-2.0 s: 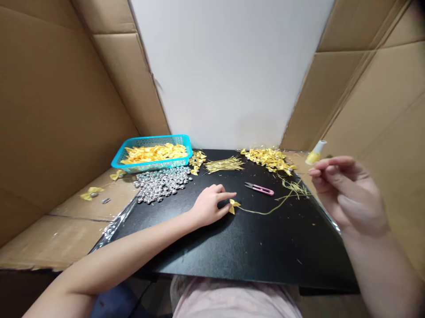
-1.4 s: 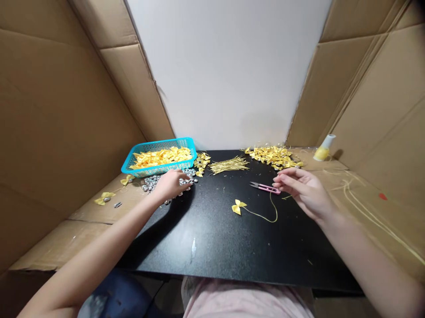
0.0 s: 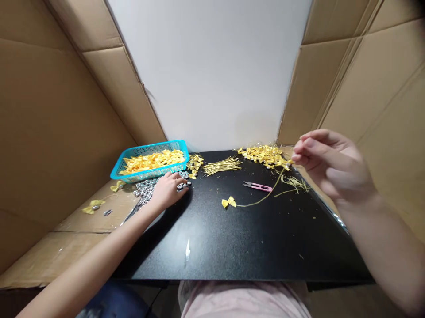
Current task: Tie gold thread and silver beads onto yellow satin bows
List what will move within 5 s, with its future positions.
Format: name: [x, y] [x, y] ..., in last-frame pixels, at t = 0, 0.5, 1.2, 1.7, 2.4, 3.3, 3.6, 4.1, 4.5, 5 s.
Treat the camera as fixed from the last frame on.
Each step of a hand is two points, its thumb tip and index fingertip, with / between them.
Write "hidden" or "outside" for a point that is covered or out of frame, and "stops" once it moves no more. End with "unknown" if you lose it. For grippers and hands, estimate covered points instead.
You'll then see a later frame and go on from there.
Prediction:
yellow satin bow: [229, 203] [229, 203] [229, 203] [229, 203] [229, 203] [225, 196] [234, 203] [236, 200] [241, 204] [232, 203]
needle with gold thread: [270, 193] [263, 208] [256, 212] [256, 212] [249, 197] [216, 134] [228, 149] [239, 160] [238, 150] [244, 154]
silver bead: [181, 185] [207, 176] [223, 178] [225, 179] [227, 156] [207, 68] [234, 204] hidden hidden hidden
left hand: [188, 188]/[189, 186] [206, 175]/[209, 176] [224, 181]/[224, 177] [224, 180]/[224, 176] [228, 158]/[223, 162] [216, 59]/[210, 69] [212, 99]/[215, 101] [231, 191]/[236, 189] [242, 213]/[237, 209] [231, 200]/[231, 206]
right hand: [301, 143]/[305, 142] [238, 187]/[240, 186] [225, 190]/[229, 185] [224, 189]/[229, 185] [221, 168]/[226, 164] [208, 64]/[205, 73] [216, 86]/[217, 92] [237, 118]/[240, 123] [238, 86]/[239, 92] [258, 100]/[259, 102]

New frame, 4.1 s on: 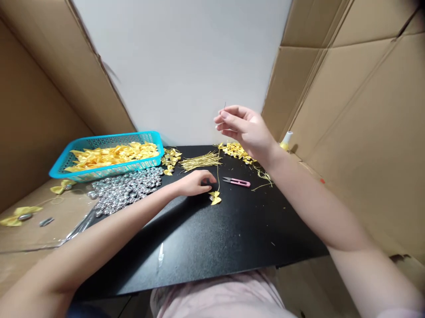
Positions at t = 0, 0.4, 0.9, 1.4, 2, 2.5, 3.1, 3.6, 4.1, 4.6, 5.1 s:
yellow satin bow: [215, 197] [220, 200] [211, 199] [197, 172] [209, 141] [216, 110] [216, 118] [216, 120] stops
needle with gold thread: [218, 155] [218, 145] [224, 150] [236, 168] [234, 170] [213, 173] [231, 152] [219, 181] [223, 171] [225, 157] [223, 175]
silver bead: hidden hidden hidden hidden [222, 178] [205, 155] [238, 166] [209, 211] [220, 191] [224, 169] [220, 200]
left hand: [210, 188]/[215, 185] [220, 210]/[216, 206] [210, 197]/[210, 203] [195, 170]/[190, 166] [208, 143]/[202, 132] [215, 112]/[208, 113] [216, 123]/[209, 125] [216, 125]/[209, 126] stops
right hand: [217, 110]/[220, 116] [219, 73]/[220, 80] [239, 95]/[240, 97] [270, 126]/[273, 128] [233, 127]/[233, 128] [228, 124]/[247, 110] [218, 127]/[239, 120] [217, 127]/[240, 121] [218, 131]/[236, 122] [219, 132]/[240, 123] [219, 132]/[239, 124]

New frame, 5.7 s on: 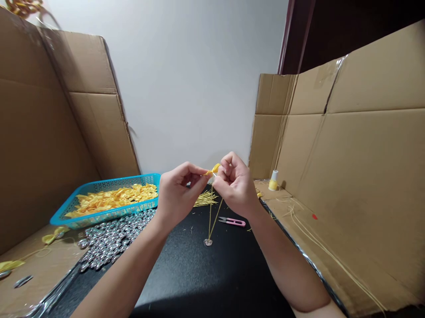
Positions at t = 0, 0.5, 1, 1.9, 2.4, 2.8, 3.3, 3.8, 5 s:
needle with gold thread: [214, 216] [218, 206] [218, 207] [219, 207] [217, 211] [214, 210] [209, 207] [213, 213] [217, 215]
silver bead: [209, 242] [216, 221] [217, 222] [219, 219] [216, 225] [214, 233] [206, 225] [210, 235] [215, 237]
left hand: [210, 176]/[207, 178] [210, 176]/[205, 177] [209, 178]/[203, 178] [209, 177]/[203, 178] [205, 178]/[203, 181] [200, 179]/[200, 180] [202, 177]/[197, 180] [202, 173]/[199, 175] [203, 176]/[204, 179]

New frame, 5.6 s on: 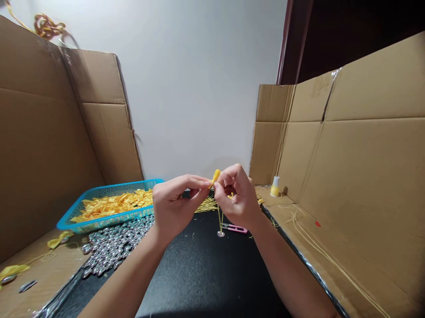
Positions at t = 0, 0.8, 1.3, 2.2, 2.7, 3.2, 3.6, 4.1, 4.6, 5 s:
yellow satin bow: [215, 178] [210, 176] [210, 179] [208, 178] [208, 177] [206, 178] [205, 181] [206, 181] [208, 177] [210, 183]
needle with gold thread: [220, 217] [209, 220] [209, 214] [217, 215] [215, 217] [212, 215] [213, 214] [213, 214] [207, 210] [207, 215]
silver bead: [221, 234] [206, 260] [209, 245] [213, 244] [210, 249] [205, 244] stops
left hand: [208, 186]/[208, 190] [207, 183]/[201, 183] [210, 184]/[204, 183] [208, 182]/[203, 185] [205, 181]/[200, 185] [204, 181]/[199, 187] [206, 183]/[201, 187] [207, 185]/[202, 188] [201, 182]/[199, 183] [203, 184]/[203, 186]
right hand: [216, 189]/[226, 190] [213, 186]/[215, 173] [214, 186]/[208, 189] [213, 177]/[215, 178] [214, 177]/[216, 178] [214, 180]/[212, 179] [217, 186]/[206, 188] [216, 185]/[207, 187] [215, 189]/[212, 179] [209, 193]/[211, 184]

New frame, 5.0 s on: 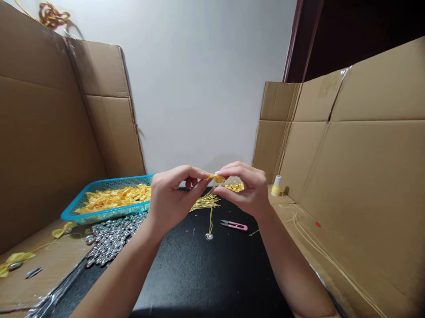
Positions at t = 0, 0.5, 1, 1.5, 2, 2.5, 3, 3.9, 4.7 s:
yellow satin bow: [215, 178] [216, 180] [220, 183] [217, 181] [216, 179] [222, 192] [231, 193] [234, 195] [237, 209]
needle with gold thread: [211, 210] [214, 212] [221, 208] [211, 208] [218, 204] [227, 199] [231, 198] [233, 188] [237, 188]
silver bead: [209, 237] [212, 240] [222, 233] [206, 233] [220, 232] [229, 226] [220, 233] [233, 230] [235, 222]
left hand: [207, 180]/[207, 182] [209, 180]/[210, 183] [213, 184]/[214, 189] [212, 180]/[213, 185] [212, 178]/[213, 180] [222, 192]/[225, 196] [230, 196]/[233, 191] [230, 197]/[237, 192] [233, 207]/[241, 210]
right hand: [213, 188]/[216, 180] [218, 177]/[215, 178] [215, 175]/[219, 176] [219, 176]/[217, 175] [215, 174]/[215, 176] [231, 160]/[232, 163] [230, 168]/[231, 164] [230, 165]/[233, 163] [238, 161]/[241, 159]

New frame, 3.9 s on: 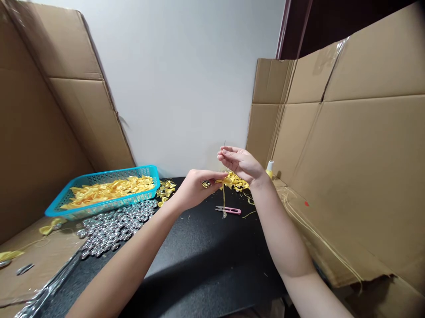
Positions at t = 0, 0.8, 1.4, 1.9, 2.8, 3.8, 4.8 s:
yellow satin bow: [224, 181] [228, 195] [233, 206] [235, 212] [233, 211] [235, 210] [232, 216]
needle with gold thread: [223, 175] [228, 175] [239, 177] [248, 168] hidden [247, 178] [248, 186]
silver bead: [224, 215] [227, 207] [229, 214] [232, 213] [234, 210] hidden hidden
left hand: [221, 184]/[227, 178] [225, 193]/[233, 196] [229, 203]/[237, 206] [231, 209]/[238, 214] [235, 220]/[238, 214] [241, 220]/[240, 214] [235, 222]/[238, 220]
right hand: [220, 151]/[222, 150] [229, 147]/[231, 145] [246, 140]/[249, 139] [260, 137]/[264, 136] unknown

